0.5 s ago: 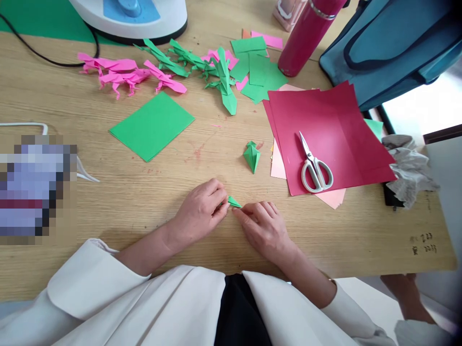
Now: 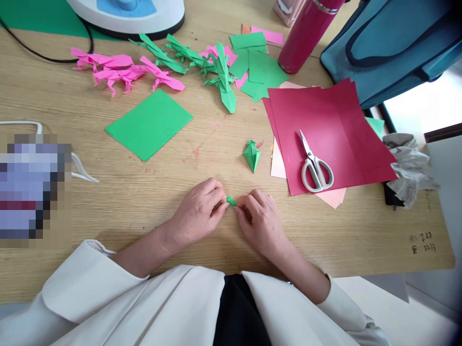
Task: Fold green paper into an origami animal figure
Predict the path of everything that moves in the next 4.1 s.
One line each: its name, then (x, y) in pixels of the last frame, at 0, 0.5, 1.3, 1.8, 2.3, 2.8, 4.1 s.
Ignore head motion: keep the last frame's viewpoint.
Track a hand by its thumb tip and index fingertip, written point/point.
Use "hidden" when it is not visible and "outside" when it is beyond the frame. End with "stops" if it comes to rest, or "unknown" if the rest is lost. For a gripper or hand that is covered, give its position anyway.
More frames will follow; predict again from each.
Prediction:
slender green origami piece: (231, 201) (231, 202) (231, 201) (230, 201) (229, 202) (229, 202) (226, 186)
left hand: (224, 202)/(223, 208) (223, 201)/(222, 207) (225, 201)/(223, 207) (227, 201)/(224, 206) (224, 201)/(229, 202) (224, 201)/(230, 200) (228, 188)/(236, 175)
right hand: (238, 206)/(239, 211) (244, 210)/(244, 215) (245, 217)/(238, 214) (244, 219)/(233, 210) (242, 221)/(236, 215) (243, 219)/(236, 212) (235, 192)/(238, 196)

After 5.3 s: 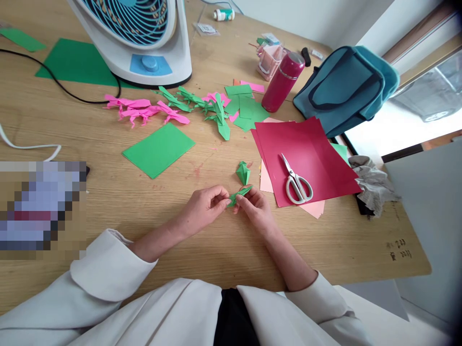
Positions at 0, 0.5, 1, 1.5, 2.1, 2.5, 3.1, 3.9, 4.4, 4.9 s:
slender green origami piece: (240, 195) (241, 195) (233, 202) (227, 209) (224, 211) (222, 212) (223, 213) (223, 212) stops
left hand: (230, 201)/(224, 206) (227, 199)/(224, 204) (225, 201)/(220, 206) (220, 208)/(220, 213) (214, 218)/(217, 221) (214, 214)/(216, 219) (217, 213)/(217, 219) (211, 214)/(211, 218) (210, 213)/(210, 217) (207, 210)/(211, 213)
right hand: (235, 195)/(240, 197) (239, 195)/(245, 189) (236, 208)/(236, 200) (230, 217)/(227, 217) (227, 217)/(228, 222) (225, 216)/(225, 218) (226, 215)/(225, 217) (227, 214)/(225, 215) stops

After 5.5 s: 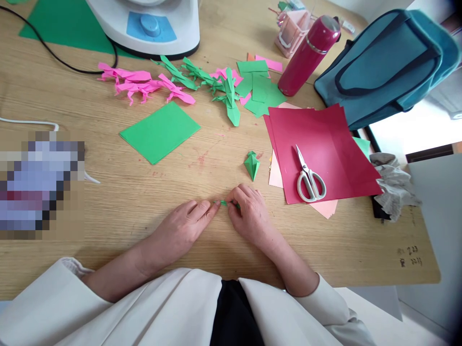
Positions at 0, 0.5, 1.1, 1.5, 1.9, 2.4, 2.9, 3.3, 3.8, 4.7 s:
slender green origami piece: (225, 203) (225, 202) (228, 203) (230, 204) (228, 202) (229, 203) (235, 205) (243, 205) (235, 195) (214, 191)
left hand: (200, 219)/(217, 205) (202, 218)/(219, 204) (213, 220)/(223, 203) (215, 222)/(226, 204) (216, 228)/(228, 205) (218, 231)/(228, 207) (221, 213)/(225, 198) (226, 205)/(225, 211) (237, 206)/(228, 204) (222, 189)/(213, 193)
right hand: (233, 204)/(229, 206) (233, 204)/(229, 205) (235, 201)/(229, 205) (239, 202)/(230, 206) (239, 202)/(230, 204) (239, 202)/(231, 204) (237, 208)/(238, 207) (238, 207)/(236, 200) (234, 203)/(239, 202) (212, 193)/(219, 198)

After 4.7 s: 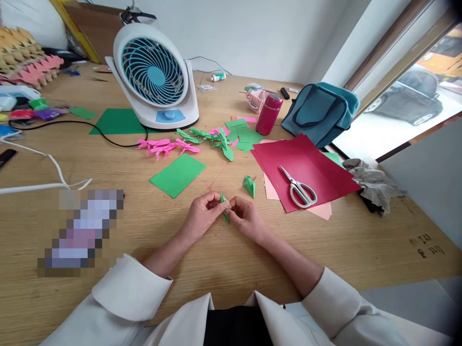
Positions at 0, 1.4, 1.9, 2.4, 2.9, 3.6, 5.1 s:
slender green origami piece: (224, 208) (223, 201) (222, 201) (223, 195) (222, 197) (212, 189) (200, 186)
white-handled scissors: (297, 188) (297, 188) (297, 188) (297, 188) (297, 188) (296, 186) (236, 224)
left hand: (230, 204)/(224, 209) (230, 205)/(221, 209) (231, 209)/(223, 213) (230, 204)/(223, 207) (225, 201)/(219, 206) (215, 191)/(207, 198) (205, 184)/(199, 194)
right hand: (223, 210)/(229, 214) (226, 209)/(229, 214) (224, 212)/(232, 219) (226, 210)/(233, 217) (225, 215)/(231, 221) (296, 190)/(301, 189) (230, 232)/(236, 238)

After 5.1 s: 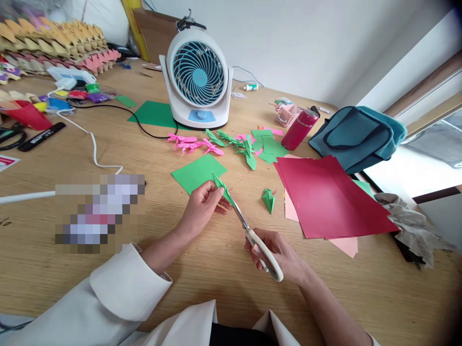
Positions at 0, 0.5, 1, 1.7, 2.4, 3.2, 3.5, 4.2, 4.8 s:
white-handled scissors: (253, 238) (252, 238) (252, 237) (251, 237) (251, 237) (252, 238) (252, 238) (252, 237) (287, 219)
right hand: (248, 247)/(250, 254) (248, 246)/(251, 254) (246, 245)/(252, 254) (246, 245)/(249, 253) (245, 244)/(250, 253) (245, 244)/(252, 253) (244, 244)/(252, 253) (244, 243)/(253, 253) (282, 221)/(287, 228)

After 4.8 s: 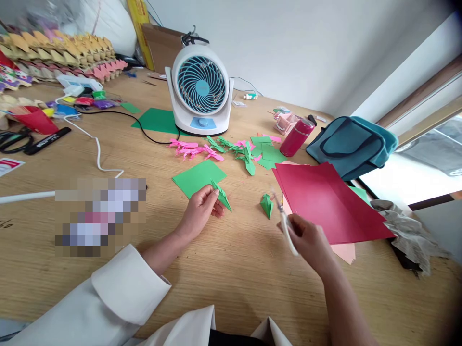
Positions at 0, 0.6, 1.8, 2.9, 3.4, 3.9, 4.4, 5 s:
slender green origami piece: (221, 195) (232, 208) (247, 231) (243, 230) (244, 232) stops
white-handled scissors: (285, 224) (317, 214) (322, 217) stops
left hand: (224, 191)/(217, 201) (234, 203)/(227, 214) (248, 229)/(242, 232) (250, 234)/(238, 232) (245, 235)/(241, 237) (247, 236)/(240, 233) (248, 234)/(242, 234) (237, 233)/(242, 236)
right hand: (280, 226)/(285, 233) (318, 218)/(323, 220) (248, 231)/(251, 240) (249, 230)/(248, 237) (250, 231)/(254, 230) (252, 229)/(255, 230) (253, 228)/(256, 231) (253, 237)/(251, 237)

